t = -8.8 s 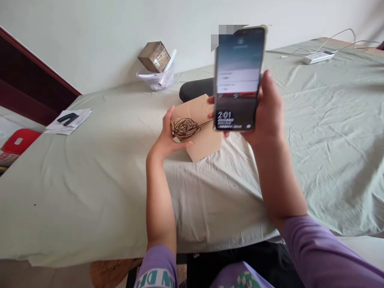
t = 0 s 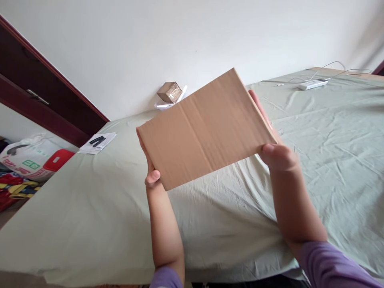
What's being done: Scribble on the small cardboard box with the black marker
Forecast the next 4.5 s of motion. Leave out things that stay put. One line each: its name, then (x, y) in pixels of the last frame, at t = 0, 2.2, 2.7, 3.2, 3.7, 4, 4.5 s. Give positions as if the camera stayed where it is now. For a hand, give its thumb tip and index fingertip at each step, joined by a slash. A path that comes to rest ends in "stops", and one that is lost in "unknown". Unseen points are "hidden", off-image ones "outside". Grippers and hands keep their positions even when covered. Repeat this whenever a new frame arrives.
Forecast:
cardboard box with black scribbles: (205, 130) (204, 147) (211, 179) (220, 164) (221, 167) (214, 164) (216, 161)
left hand: (159, 165)/(168, 133) (187, 162)/(185, 151) (199, 175)/(192, 141) (193, 153)/(193, 150) (202, 161)/(198, 144) (200, 163)/(192, 147) (203, 165)/(191, 137)
right hand: (260, 155)/(244, 95) (226, 181)/(232, 103) (238, 171)/(203, 136) (212, 146)/(210, 146) (226, 134)/(219, 138) (227, 175)/(211, 141) (223, 173)/(212, 142)

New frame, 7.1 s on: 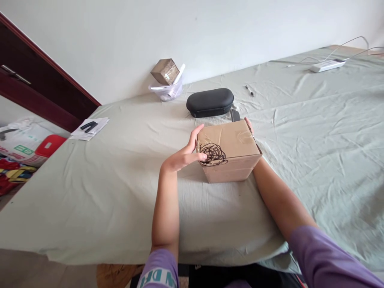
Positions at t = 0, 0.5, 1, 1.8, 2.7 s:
smartphone: hidden (243, 114) (251, 121) (252, 121) (250, 118)

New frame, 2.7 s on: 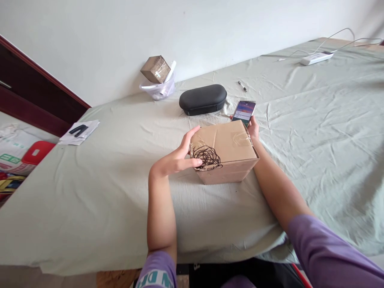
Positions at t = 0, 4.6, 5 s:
cardboard box with black scribbles: (224, 151) (193, 147) (206, 137)
smartphone: (244, 114) (198, 128) (250, 96)
left hand: (204, 162)/(199, 127) (194, 151)/(182, 118) (194, 151)/(183, 118)
right hand: (252, 114)/(239, 112) (209, 109)/(182, 124) (262, 86)/(236, 94)

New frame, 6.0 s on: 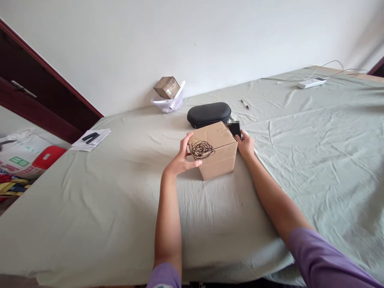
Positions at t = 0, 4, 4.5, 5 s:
cardboard box with black scribbles: (214, 150) (210, 129) (214, 132) (208, 129)
left hand: (202, 163)/(193, 133) (184, 153)/(169, 126) (190, 159)/(173, 128) (194, 162)/(186, 150)

